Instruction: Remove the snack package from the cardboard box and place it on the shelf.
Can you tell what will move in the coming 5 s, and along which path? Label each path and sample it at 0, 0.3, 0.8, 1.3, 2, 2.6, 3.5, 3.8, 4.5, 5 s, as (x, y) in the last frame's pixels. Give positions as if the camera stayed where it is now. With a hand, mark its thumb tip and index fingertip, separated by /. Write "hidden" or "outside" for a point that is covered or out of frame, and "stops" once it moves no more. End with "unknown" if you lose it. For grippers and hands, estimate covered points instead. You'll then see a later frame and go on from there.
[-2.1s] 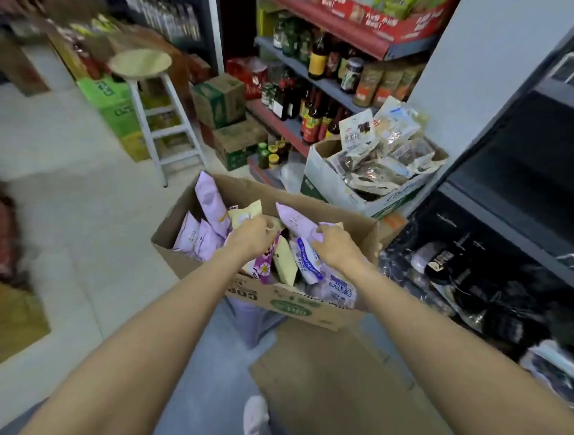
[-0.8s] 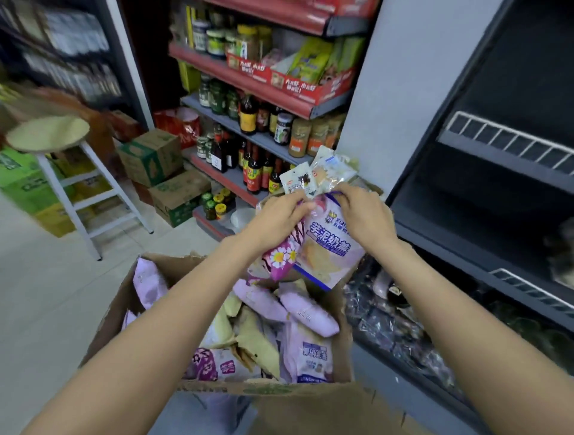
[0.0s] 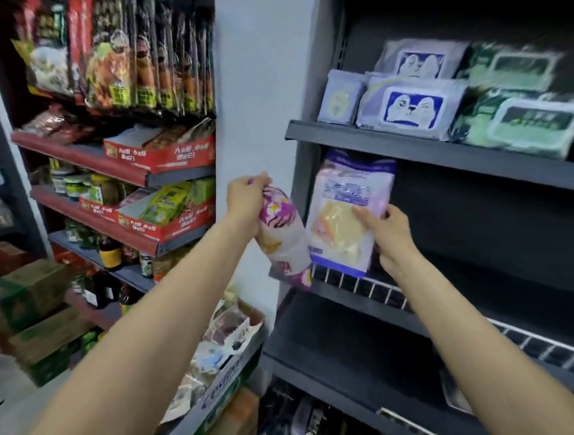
white and magenta bread packet: (283, 236) (312, 213) (328, 204) (316, 206) (336, 200) (341, 186) (332, 209) (331, 208) (326, 207) (326, 207)
blue-edged taro bread packet: (348, 213) (369, 207) (363, 195) (369, 207) (360, 194) (360, 194) (372, 210) stops
left hand: (267, 176)/(273, 185) (282, 174)/(289, 182) (310, 172)/(319, 170) (299, 167)/(303, 169) (317, 173)/(312, 157) (322, 175)/(311, 163) (328, 218)/(318, 184) (321, 209)/(320, 187) (117, 422)/(116, 426) outside
right hand: (352, 209)/(362, 205) (373, 202)/(387, 203) (368, 188)/(377, 189) (376, 213)/(395, 211) (334, 216)/(342, 195) (346, 188)/(358, 188) (352, 215)/(360, 185) (351, 211)/(351, 187) (160, 417)/(151, 414) outside

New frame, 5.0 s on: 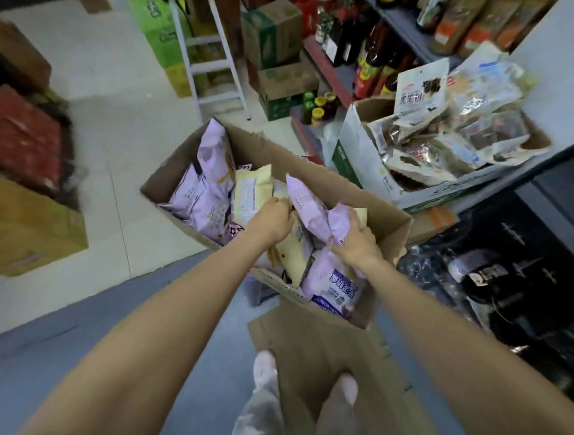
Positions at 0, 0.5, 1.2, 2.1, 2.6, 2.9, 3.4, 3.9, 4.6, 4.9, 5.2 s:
lavender mousse bread packet: (342, 224) (363, 216) outside hidden hidden outside hidden hidden hidden hidden hidden
lavender mousse bread packet: (308, 206) (317, 217) (506, 102) outside outside outside outside outside outside outside outside
left hand: (284, 215)/(284, 211) (314, 192)/(315, 191) outside unknown
right hand: (330, 240)/(349, 210) (370, 211)/(368, 210) outside unknown

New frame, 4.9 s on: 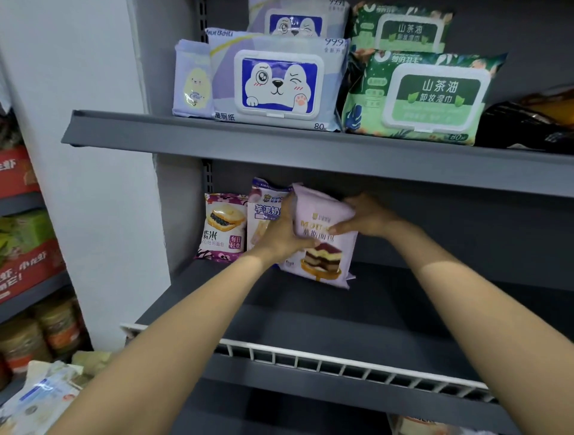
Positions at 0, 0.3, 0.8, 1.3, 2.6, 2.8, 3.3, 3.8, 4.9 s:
lavender mousse bread packet: (321, 237) (322, 245) (338, 247) (327, 257) stops
yellow mousse bread packet: hidden hidden hidden hidden outside outside outside (198, 266) (232, 266)
blue-edged taro bread packet: outside outside outside outside outside outside (87, 405) (277, 224) (272, 228)
left hand: (317, 245)/(295, 194) (315, 255)/(293, 207) (289, 250)/(285, 226) outside unknown
right hand: (329, 233)/(332, 217) (333, 229)/(336, 205) (333, 243)/(324, 214) outside outside outside outside/(48, 433) (281, 213)/(294, 225) (263, 201)/(267, 199)

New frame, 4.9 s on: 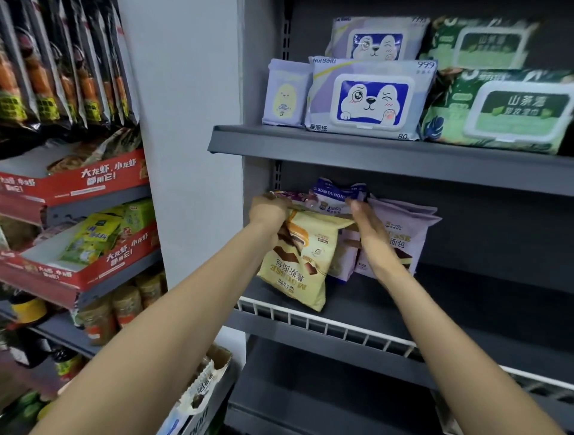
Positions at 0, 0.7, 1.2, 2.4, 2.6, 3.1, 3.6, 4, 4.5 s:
lavender mousse bread packet: (399, 239) (399, 239) (412, 249) (415, 240) stops
yellow mousse bread packet: (302, 256) (378, 231) (482, 242) (454, 251) stops
left hand: (285, 204)/(286, 204) (363, 229)/(344, 220) (425, 238)/(426, 189) (325, 266)/(322, 259) (187, 378)/(192, 368) outside outside outside outside
right hand: (345, 200)/(342, 198) (407, 245)/(420, 239) (476, 233)/(495, 224) (355, 264)/(342, 262) (219, 372)/(206, 364) outside outside outside outside

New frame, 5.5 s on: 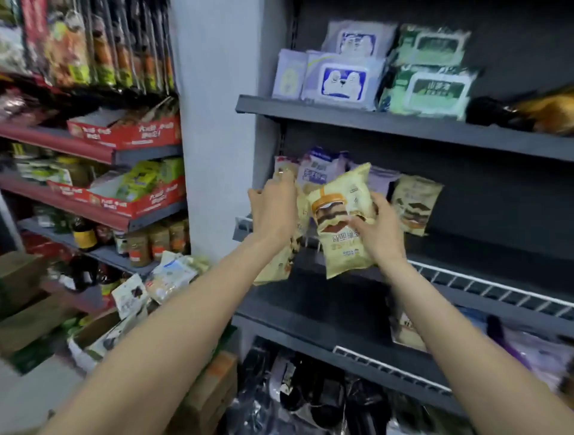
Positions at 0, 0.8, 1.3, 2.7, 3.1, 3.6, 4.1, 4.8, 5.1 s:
yellow mousse bread packet: (344, 222) (425, 205) (427, 205) (424, 182) stops
yellow mousse bread packet: (285, 238) (379, 206) (386, 197) (423, 213) stops
left hand: (279, 190)/(288, 186) (377, 158)/(367, 158) (376, 152)/(366, 159) (320, 205)/(318, 199) (115, 325)/(114, 331) outside outside outside (32, 425)/(25, 429)
right hand: (344, 214)/(360, 192) (412, 205)/(402, 193) (408, 181)/(403, 181) (339, 215)/(330, 211) (157, 334)/(154, 341) outside outside outside/(51, 391) (98, 408)/(44, 398)

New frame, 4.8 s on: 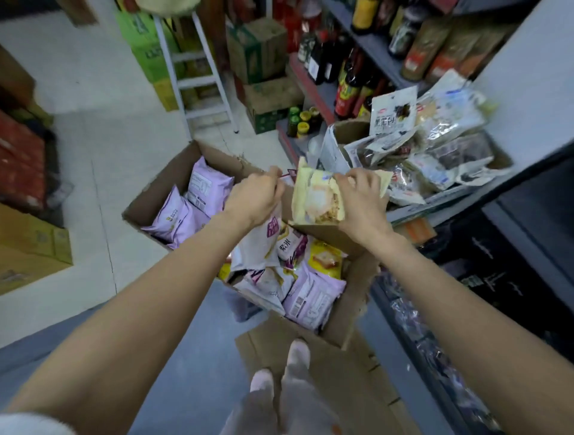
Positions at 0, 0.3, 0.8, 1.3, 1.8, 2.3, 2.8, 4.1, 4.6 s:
pale yellow walnut bread packet: (330, 196) (361, 211) (523, 195) outside hidden hidden hidden outside outside
white and magenta bread packet: (260, 238) (282, 241) (401, 245) outside hidden hidden outside outside outside
left hand: (283, 177)/(275, 173) (332, 198)/(322, 195) (488, 219)/(454, 182) outside unknown
right hand: (336, 220)/(335, 174) (391, 224)/(355, 183) (508, 195)/outside outside unknown

